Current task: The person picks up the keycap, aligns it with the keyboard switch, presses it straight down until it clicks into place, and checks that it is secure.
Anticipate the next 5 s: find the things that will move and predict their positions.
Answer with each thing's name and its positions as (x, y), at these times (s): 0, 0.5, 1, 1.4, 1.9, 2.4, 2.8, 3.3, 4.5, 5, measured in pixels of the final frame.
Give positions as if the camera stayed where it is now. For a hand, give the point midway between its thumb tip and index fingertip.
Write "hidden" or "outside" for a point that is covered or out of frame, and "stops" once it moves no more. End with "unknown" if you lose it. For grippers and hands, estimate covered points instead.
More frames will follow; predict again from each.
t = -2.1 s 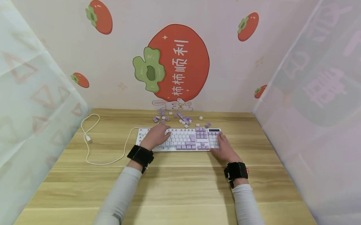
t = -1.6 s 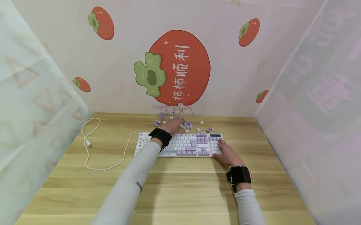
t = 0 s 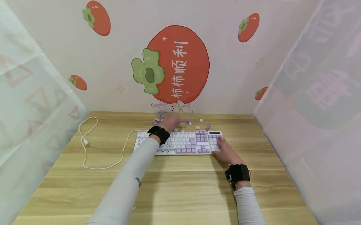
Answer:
long purple spacebar keycap: (178, 123) (175, 119) (169, 125) (167, 139) (165, 148) stops

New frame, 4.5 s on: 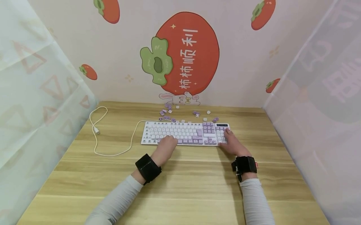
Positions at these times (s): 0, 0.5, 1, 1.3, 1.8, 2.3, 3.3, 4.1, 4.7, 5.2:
wide purple shift keycap: (169, 106) (169, 106) (169, 106) (169, 106) (170, 106) (167, 106) (165, 103) (164, 103) (152, 118) (147, 132)
left hand: (168, 146) (168, 141) (161, 117) (160, 110) (165, 107) (164, 109) (164, 104) (165, 104) (152, 118) (145, 134)

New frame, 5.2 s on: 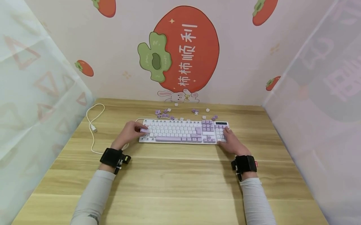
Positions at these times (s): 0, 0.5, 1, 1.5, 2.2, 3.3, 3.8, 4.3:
left hand: (143, 132) (142, 136) (142, 136) (143, 137) (142, 134) (142, 138) (149, 117) (155, 111)

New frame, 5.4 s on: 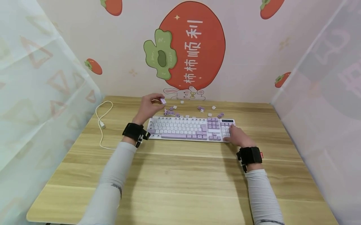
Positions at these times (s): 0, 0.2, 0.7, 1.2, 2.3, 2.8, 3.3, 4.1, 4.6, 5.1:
purple caps lock keycap: (163, 101) (163, 102) (158, 108) (151, 120) (151, 126) stops
left hand: (162, 101) (162, 103) (158, 107) (152, 119) (149, 127) stops

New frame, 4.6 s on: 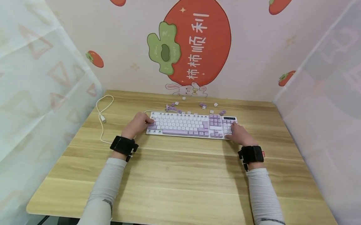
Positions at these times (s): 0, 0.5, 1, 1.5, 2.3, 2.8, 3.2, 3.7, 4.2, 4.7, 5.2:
purple tab keycap: (171, 109) (171, 109) (171, 109) (171, 109) (171, 109) (171, 108) (171, 108) (171, 109) (163, 110) (152, 116) (152, 120)
left hand: (150, 123) (149, 123) (148, 126) (155, 113) (166, 107) (167, 107) (167, 108) (169, 110) (162, 110) (149, 116) (150, 119)

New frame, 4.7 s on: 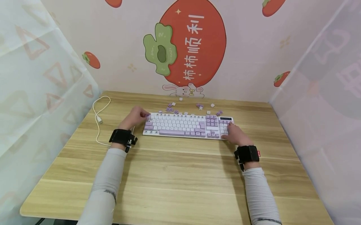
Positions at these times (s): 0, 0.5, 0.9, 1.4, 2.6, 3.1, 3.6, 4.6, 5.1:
small purple keycap: (169, 109) (169, 109) (169, 109) (169, 109) (169, 109) (169, 109) (169, 109) (169, 109) (164, 102)
left hand: (146, 116) (147, 119) (147, 121) (145, 121) (146, 120) (145, 122) (146, 124) (157, 112) (164, 103)

